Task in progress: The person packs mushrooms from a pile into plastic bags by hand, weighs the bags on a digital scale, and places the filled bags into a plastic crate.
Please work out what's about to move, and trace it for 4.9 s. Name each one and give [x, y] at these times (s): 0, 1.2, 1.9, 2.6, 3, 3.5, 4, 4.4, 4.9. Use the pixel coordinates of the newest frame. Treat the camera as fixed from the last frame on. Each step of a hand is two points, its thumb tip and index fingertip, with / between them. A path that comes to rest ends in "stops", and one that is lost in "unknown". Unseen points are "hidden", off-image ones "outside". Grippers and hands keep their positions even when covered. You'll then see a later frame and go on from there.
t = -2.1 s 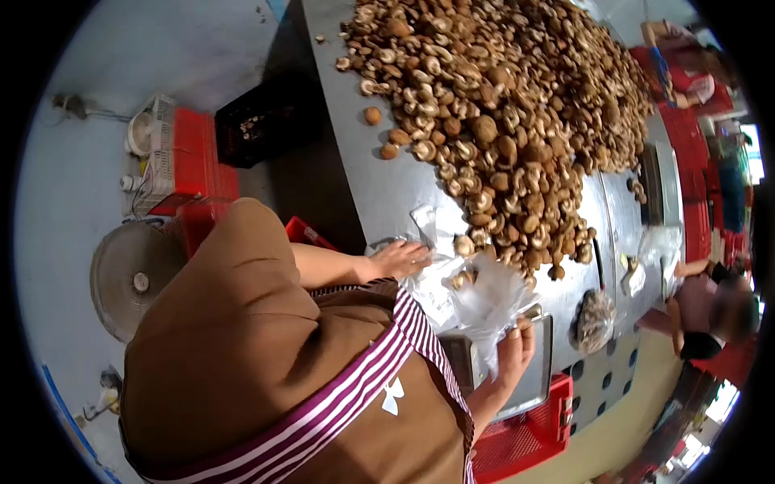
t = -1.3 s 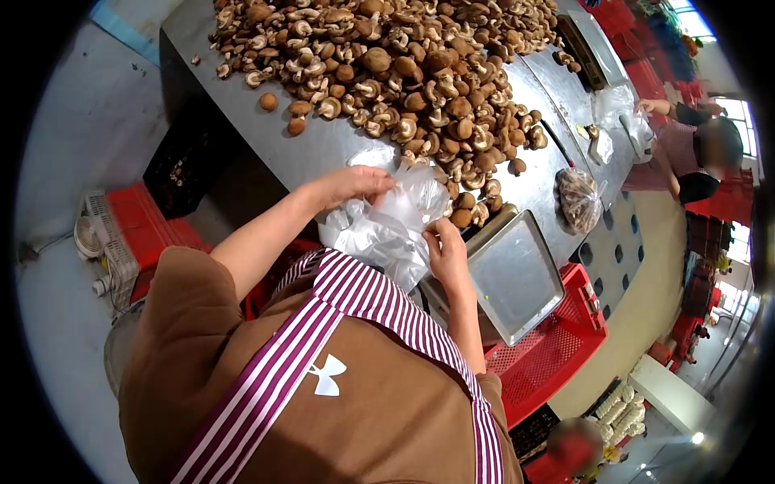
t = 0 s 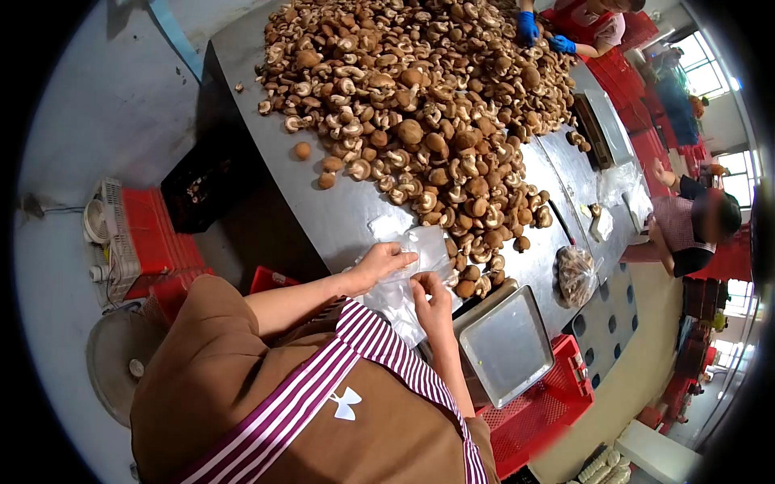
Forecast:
clear plastic bag for mushrooms: [418, 257] [407, 253] [400, 260] [347, 216] [385, 194] [400, 187] [410, 195] [409, 212] [422, 233]
left hand: [415, 258]/[411, 263] [390, 269]/[406, 229] [349, 250]/[348, 247] [291, 196]/[307, 195] [367, 138]/[371, 141] [377, 134]/[381, 146] [404, 157]/[402, 164] [404, 186]/[410, 189] [383, 197]/[398, 196]
right hand: [412, 284]/[417, 280] [423, 265]/[418, 271] [449, 275]/[443, 273] [400, 215]/[386, 214] [453, 200]/[433, 199] [454, 176]/[436, 181] [449, 175]/[435, 190] [440, 198]/[434, 196] [475, 251]/[467, 239]

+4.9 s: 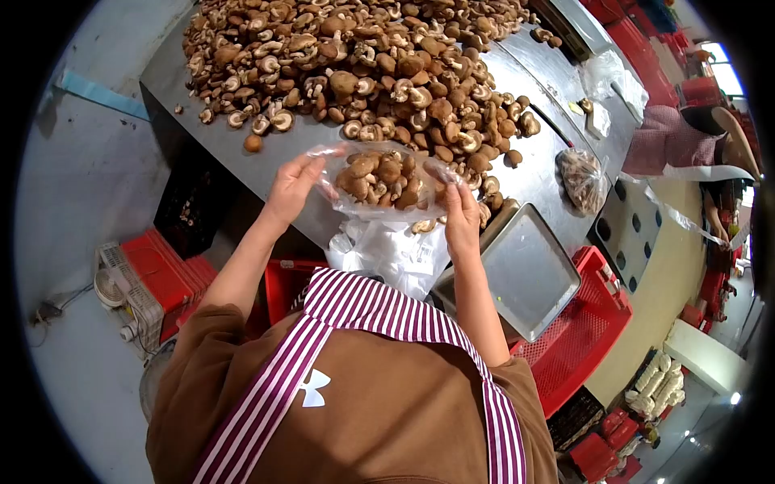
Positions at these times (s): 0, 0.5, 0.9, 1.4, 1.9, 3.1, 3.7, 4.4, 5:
clear plastic bag for mushrooms: [381, 181] [481, 223] [531, 274] [542, 298] [546, 284] [530, 285] stops
small shiitake mushroom: hidden hidden hidden hidden hidden [333, 113] [332, 161] [350, 193] hidden
left hand: [321, 160]/[340, 152] [457, 209]/[482, 201] [530, 255]/[542, 246] [523, 268]/[529, 263] [509, 241]/[514, 242] [344, 118]/[325, 107] [336, 142]/[336, 131] [349, 157]/[375, 159] [288, 294]/[285, 295]
right hand: [447, 184]/[436, 172] [592, 285]/[586, 258] [588, 339]/[589, 323] [520, 280]/[525, 270] [544, 296]/[544, 282] [435, 282]/[433, 265] [434, 258]/[431, 242] [432, 257]/[429, 242] [408, 263]/[403, 250]

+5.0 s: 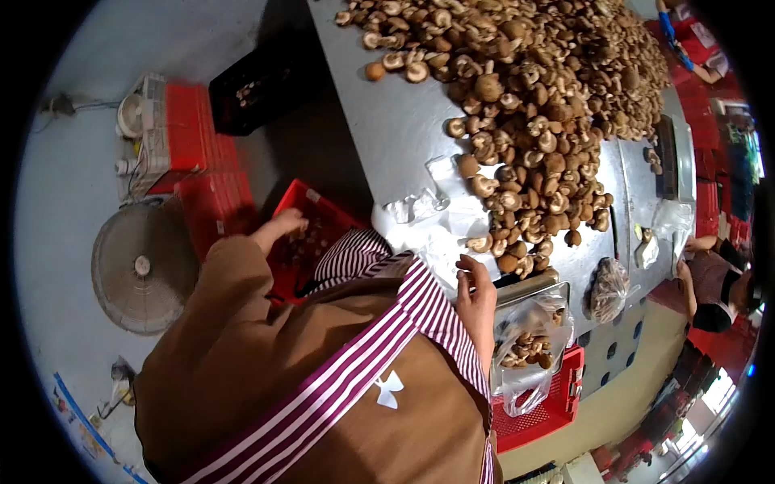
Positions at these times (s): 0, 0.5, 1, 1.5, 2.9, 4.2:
brown mushroom with pale stem: hidden hidden hidden hidden [492, 95] [498, 116]
left hand: [305, 225]/[300, 223] [389, 63]/[379, 43] [451, 127]/[447, 107] [463, 104]/[455, 107] [497, 91]/[492, 71] [488, 109]/[496, 105]
right hand: [465, 273]/[466, 259] [471, 278]/[474, 264] [481, 253]/[483, 240] [484, 252]/[488, 238] [490, 188]/[502, 171] [516, 230]/[502, 228]

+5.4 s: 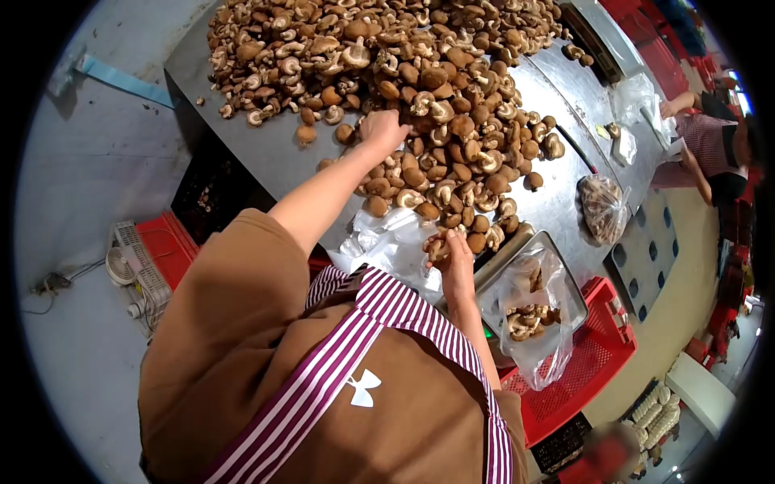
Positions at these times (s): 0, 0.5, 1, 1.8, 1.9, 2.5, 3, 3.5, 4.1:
brown-capped mushroom: hidden [400, 153] [428, 209] [437, 216] stops
left hand: [407, 127]/[394, 124] [389, 154]/[395, 140] [403, 209]/[427, 199] [444, 187]/[461, 169] [442, 204]/[458, 179] [395, 220]/[399, 209] [314, 240]/[318, 250] [355, 237]/[355, 233] [406, 190]/[411, 177]
right hand: [453, 230]/[441, 234] [452, 230]/[439, 233] [445, 220]/[442, 210] [454, 240]/[444, 235] [455, 241]/[446, 235] [449, 255]/[442, 245] [423, 271]/[421, 258] [412, 301]/[410, 286] [416, 319]/[417, 304]

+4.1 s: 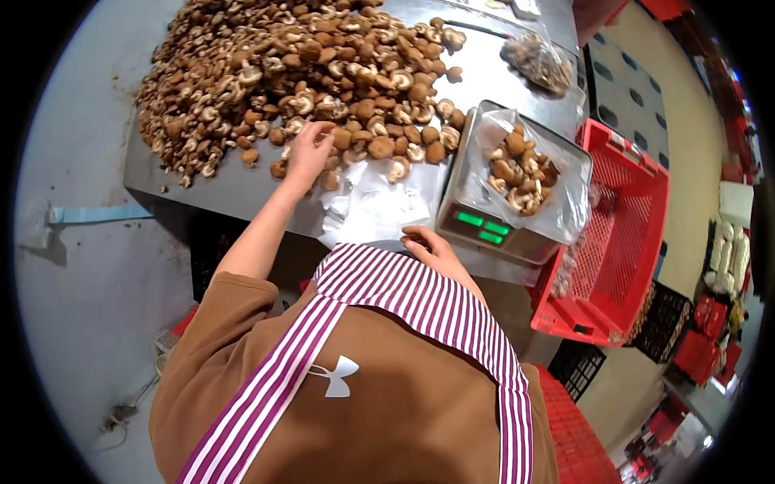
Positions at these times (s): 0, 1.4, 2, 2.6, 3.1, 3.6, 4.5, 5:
clear plastic bag for mushrooms: [526, 175] [526, 175] [526, 175] [526, 169] [524, 172] [520, 172] [534, 171] [563, 170]
left hand: [333, 138]/[332, 126] [510, 168]/[538, 159] [494, 136]/[489, 93] [465, 176]/[462, 148] [316, 143]/[313, 147] [323, 113]/[323, 97] [513, 173]/[527, 131] [574, 109]/[568, 118]
right hand: [408, 242]/[405, 231] [433, 239]/[432, 228] [571, 220]/[611, 214] [561, 206]/[573, 203] [574, 218]/[562, 210] [570, 218]/[558, 213] [580, 225]/[580, 217] [643, 184]/[633, 176]

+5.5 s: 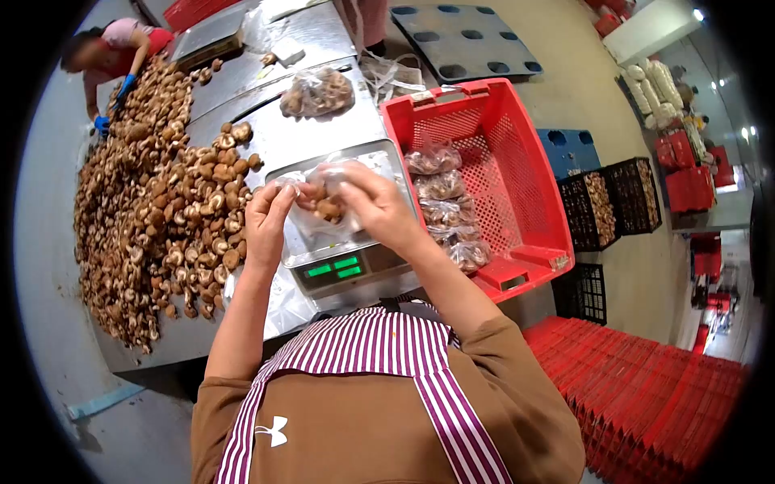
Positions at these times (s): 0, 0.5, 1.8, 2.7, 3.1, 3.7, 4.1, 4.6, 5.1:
clear plastic bag for mushrooms: [329, 200] [349, 208] [322, 201] [508, 224] [515, 219] [513, 219] [513, 219] hidden hidden
left hand: [289, 185]/[306, 192] [302, 190]/[306, 192] [268, 170]/[276, 164] [351, 224]/[355, 216] [353, 204]/[358, 188] [436, 147]/[405, 56] [296, 54]/outside unknown
right hand: [343, 185]/[328, 174] [346, 190]/[350, 184] [342, 243]/[340, 228] [515, 222]/[509, 215] [493, 222]/[490, 215] [459, 236]/[465, 225] [457, 235]/[463, 228] [452, 219]/[460, 208] [447, 223]/[455, 215]

